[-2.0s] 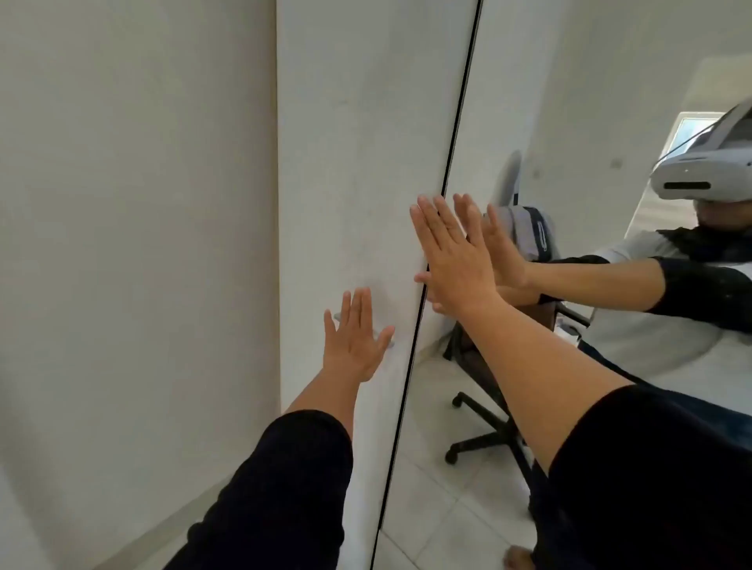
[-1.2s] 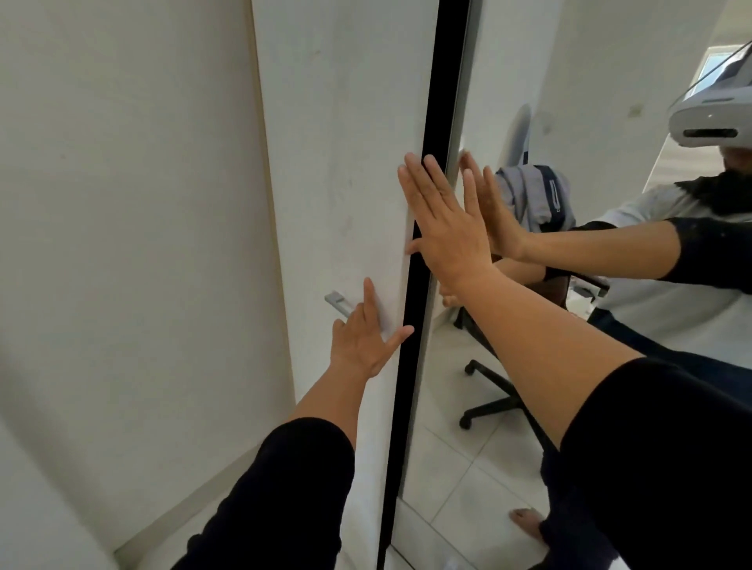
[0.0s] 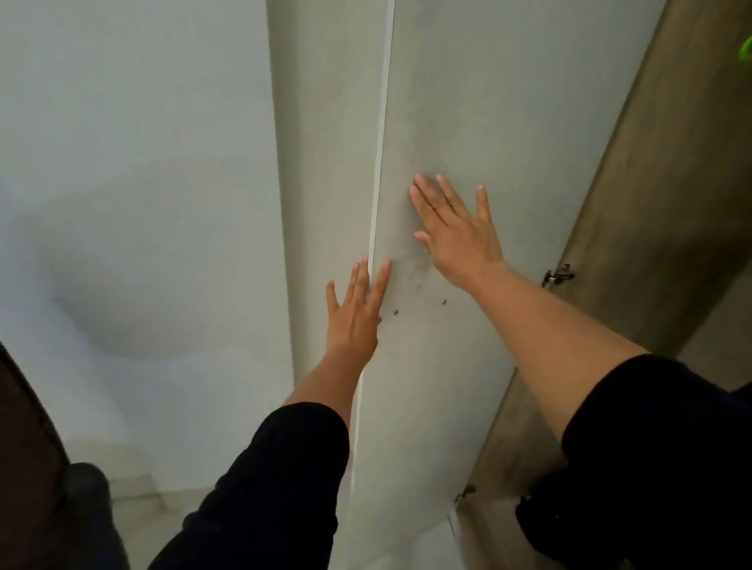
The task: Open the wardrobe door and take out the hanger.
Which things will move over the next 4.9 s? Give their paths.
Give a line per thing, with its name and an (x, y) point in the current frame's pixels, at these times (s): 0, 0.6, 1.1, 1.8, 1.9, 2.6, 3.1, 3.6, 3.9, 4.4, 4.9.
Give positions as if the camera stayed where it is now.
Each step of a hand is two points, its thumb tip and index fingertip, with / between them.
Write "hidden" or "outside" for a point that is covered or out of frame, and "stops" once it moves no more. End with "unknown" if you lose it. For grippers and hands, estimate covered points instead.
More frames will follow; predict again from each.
white wardrobe door: (476, 259) (470, 217) (468, 199) (452, 105) (572, 28) stops
green plastic hanger: (745, 49) (745, 49) (745, 49) (745, 49) (745, 49) (745, 49) outside outside outside outside outside
left hand: (372, 310)/(379, 259) (362, 235)/(358, 181) (384, 223)/(360, 181) (562, 93)/(571, 35) (613, 70)/(625, 10) outside (738, 75)/outside (728, 44)/outside (748, 17)/outside outside outside
right hand: (419, 227)/(416, 183) (407, 185)/(407, 153) (417, 177)/(415, 145) (672, 65)/(710, 9) (730, 46)/outside outside outside outside outside outside (668, 62)/outside

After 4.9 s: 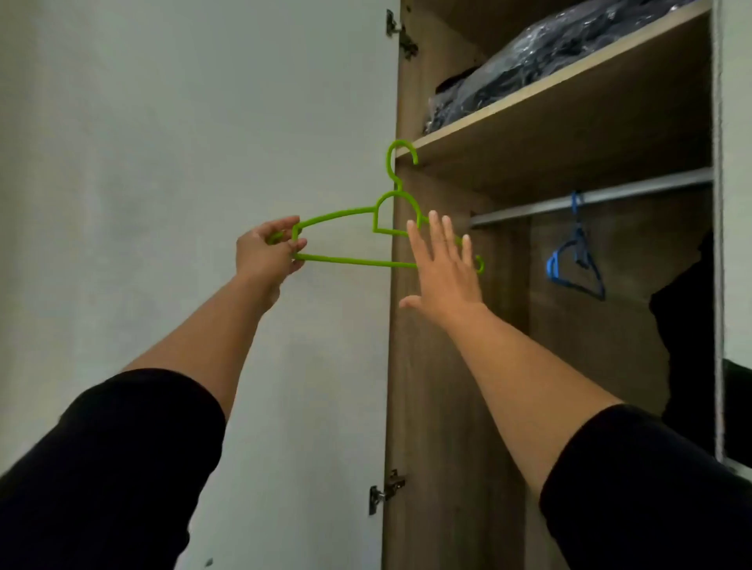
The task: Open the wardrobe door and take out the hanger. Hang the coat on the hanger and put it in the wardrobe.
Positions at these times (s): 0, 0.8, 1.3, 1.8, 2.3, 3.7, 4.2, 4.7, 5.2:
right hand: (399, 298)/(416, 217) outside unknown

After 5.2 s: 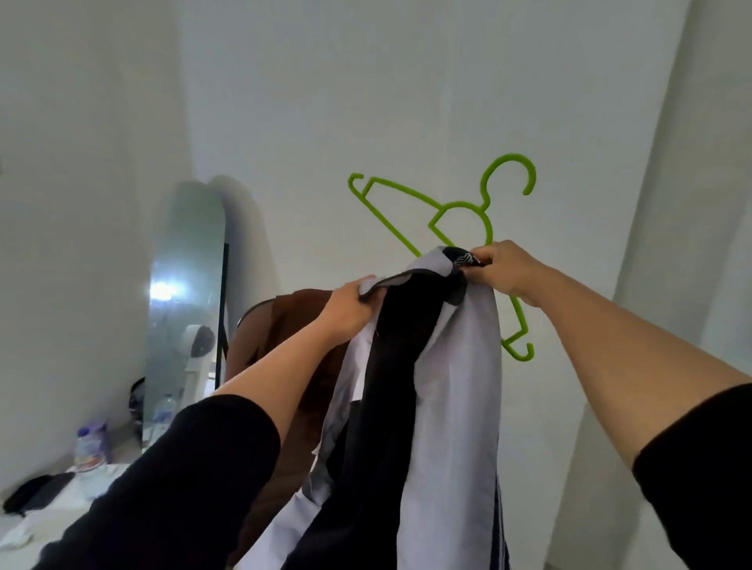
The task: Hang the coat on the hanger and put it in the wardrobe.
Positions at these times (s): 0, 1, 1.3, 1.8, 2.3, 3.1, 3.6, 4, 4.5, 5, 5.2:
green plastic hanger: (452, 241) (462, 238) (451, 247) (428, 259) (451, 289) (494, 292) (430, 305) (436, 264) (408, 275) (397, 271) (359, 297)
grey and navy jacket: (411, 423) (406, 406) (394, 416) (410, 425) (391, 426) (378, 442) (407, 425) (391, 388) (383, 393) (364, 387) (368, 391)
left hand: (381, 291)/(391, 294) (353, 294)/(361, 299) (353, 265)/(364, 264) (396, 315)/(402, 281) (347, 275)/(370, 275) (347, 274)/(354, 277) (402, 253)/(416, 259) (450, 230)/(442, 216) (440, 239)/(417, 237) (425, 237)/(400, 235) (395, 269)/(372, 261)
right hand: (457, 272)/(456, 274) (463, 267)/(462, 268) (443, 265)/(435, 257) (428, 290)/(420, 286) (456, 296)/(444, 281) (511, 297)/(508, 296) (452, 308)/(451, 305) (441, 274)/(441, 270) (447, 303)/(453, 290) (448, 362)/(447, 366) (488, 320)/(485, 333)

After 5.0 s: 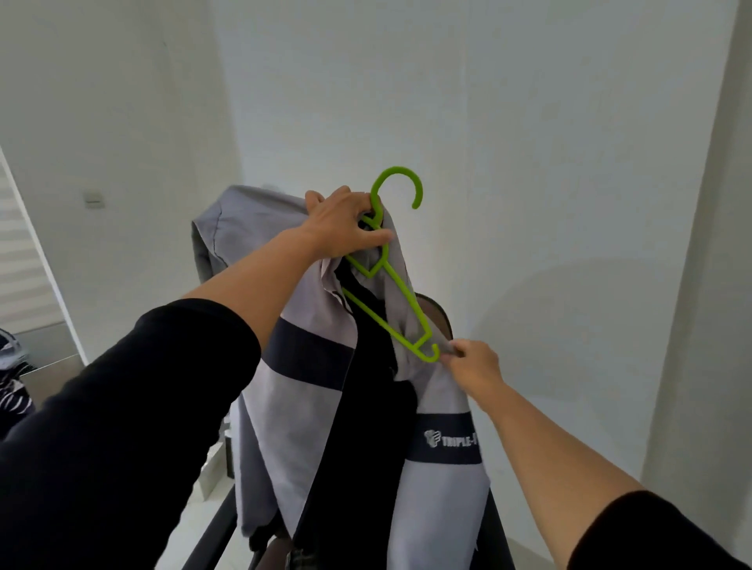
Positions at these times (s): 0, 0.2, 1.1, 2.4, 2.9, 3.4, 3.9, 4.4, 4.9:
green plastic hanger: (367, 266) (336, 293) (346, 283) (377, 266) (447, 202) outside outside outside outside
grey and navy jacket: (347, 382) (352, 385) (388, 392) (394, 380) (433, 360) (713, 378) outside outside outside
left hand: (393, 228)/(367, 228) (369, 263)/(348, 256) (315, 260)/(314, 227) (351, 260)/(342, 225) (402, 181)/(386, 196) (674, 107)/(646, 129) outside outside outside
right hand: (443, 356)/(444, 360) (487, 309)/(482, 323) (424, 274)/(441, 275) (434, 253)/(433, 244) (486, 204)/(528, 165) outside outside outside outside

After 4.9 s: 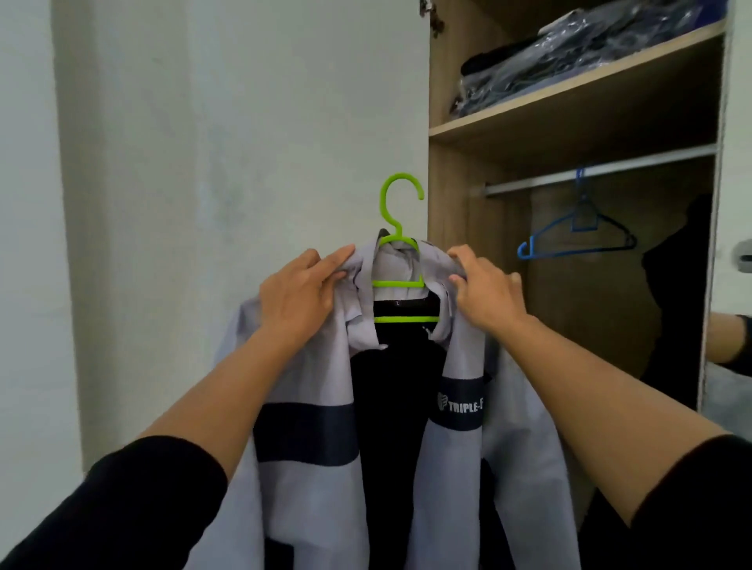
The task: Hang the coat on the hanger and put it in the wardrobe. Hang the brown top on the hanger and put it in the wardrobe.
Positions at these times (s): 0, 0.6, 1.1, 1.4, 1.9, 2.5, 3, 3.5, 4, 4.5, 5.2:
green plastic hanger: (398, 280) (437, 253) (486, 224) (512, 224) (532, 231) (539, 205) (539, 205) (539, 205) hidden hidden hidden
grey and navy jacket: (388, 417) (422, 366) (475, 308) (500, 304) (522, 308) (526, 360) (526, 360) (526, 360) (526, 360) hidden hidden
blue plastic hanger: (583, 228) (583, 228) (583, 228) (585, 226) (569, 221) (505, 253) (440, 310) (412, 360) outside hidden hidden
left hand: (340, 270)/(349, 252) (396, 240)/(405, 226) (455, 214)/(464, 199) (482, 215)/(482, 211) (503, 223)/(499, 222) (492, 191)/(505, 203) (453, 218)/(463, 236) (339, 331)/(349, 350) outside unknown
right hand: (455, 273)/(453, 259) (489, 241)/(495, 211) (524, 227)/(543, 207) (544, 236)/(571, 209) (552, 238)/(570, 205) (503, 255)/(519, 230) (458, 297)/(472, 309) (437, 326)/(459, 355) (169, 473)/(233, 505) unknown

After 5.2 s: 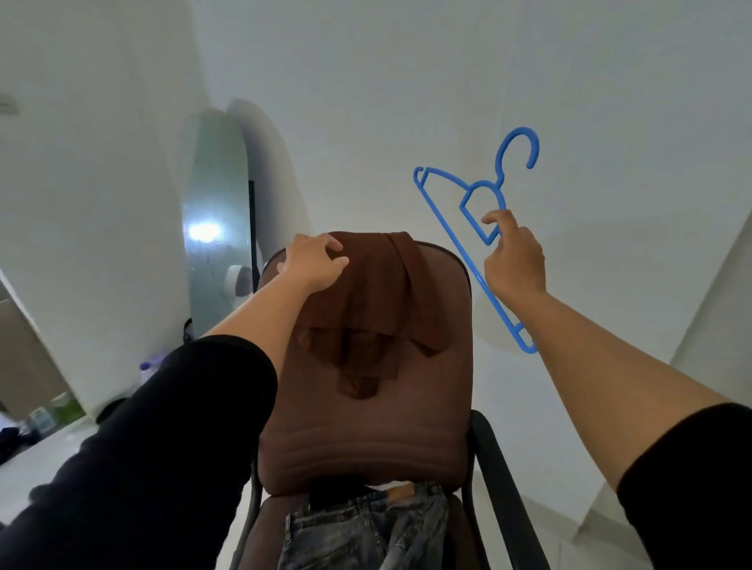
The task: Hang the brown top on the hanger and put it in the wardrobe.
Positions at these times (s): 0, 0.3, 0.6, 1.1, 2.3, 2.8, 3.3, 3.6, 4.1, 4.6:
blue plastic hanger: (478, 229) (464, 212) (433, 220) (400, 235) (358, 166) (370, 192) (398, 235) (386, 212) (397, 228) (395, 182)
brown top: (370, 308) (370, 308) (375, 294) (372, 295) (324, 282) (347, 339) (322, 324) (337, 359) (372, 348) (397, 359)
left hand: (346, 256)/(339, 247) (339, 246)/(326, 243) (326, 263)/(321, 258) (375, 276)/(374, 252) (282, 173)/(292, 161) (333, 243)/(341, 248) (314, 194)/(322, 206) (292, 254)/(283, 208) (350, 239)/(349, 233) (373, 253)/(365, 246)
right hand: (505, 246)/(486, 220) (485, 228)/(464, 224) (452, 230)/(434, 230) (363, 229)/(389, 244) (346, 211)/(348, 210) (372, 226)/(356, 216) (369, 269)/(369, 236) (366, 255)/(374, 253) (371, 267)/(382, 256) (389, 218)/(393, 225)

